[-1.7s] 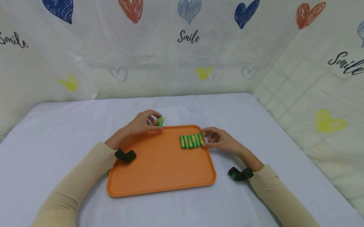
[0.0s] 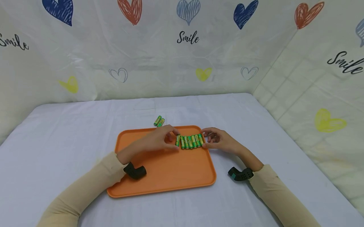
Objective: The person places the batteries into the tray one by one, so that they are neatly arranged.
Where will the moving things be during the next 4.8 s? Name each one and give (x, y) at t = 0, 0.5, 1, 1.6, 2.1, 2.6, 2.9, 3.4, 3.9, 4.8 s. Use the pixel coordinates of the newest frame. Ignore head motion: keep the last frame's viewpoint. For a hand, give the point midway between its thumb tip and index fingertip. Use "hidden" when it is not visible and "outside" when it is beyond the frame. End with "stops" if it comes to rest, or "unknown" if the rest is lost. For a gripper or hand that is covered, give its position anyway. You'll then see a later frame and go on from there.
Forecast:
left hand: (190, 138) (194, 139) (188, 141) (179, 134) (169, 125) (162, 121) (162, 119) (162, 120) (161, 120) (164, 121)

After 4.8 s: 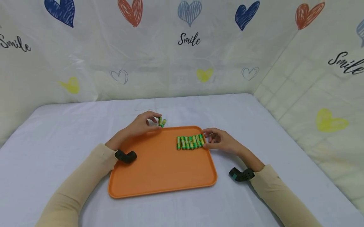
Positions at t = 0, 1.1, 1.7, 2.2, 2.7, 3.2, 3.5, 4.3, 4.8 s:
green AA battery: (160, 121) (166, 133) (171, 144) (174, 146) stops
left hand: (165, 122) (171, 135) (176, 146) (179, 147) unknown

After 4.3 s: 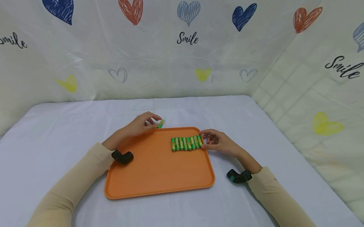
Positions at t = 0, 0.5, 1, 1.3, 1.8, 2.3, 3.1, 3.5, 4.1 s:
green AA battery: (161, 124) (161, 124) (161, 122) (160, 122) (158, 121) (157, 118) (159, 125) (161, 133) (161, 142)
left hand: (164, 123) (163, 123) (165, 123) (165, 123) (164, 121) (164, 119) (165, 126) (168, 134) (170, 142)

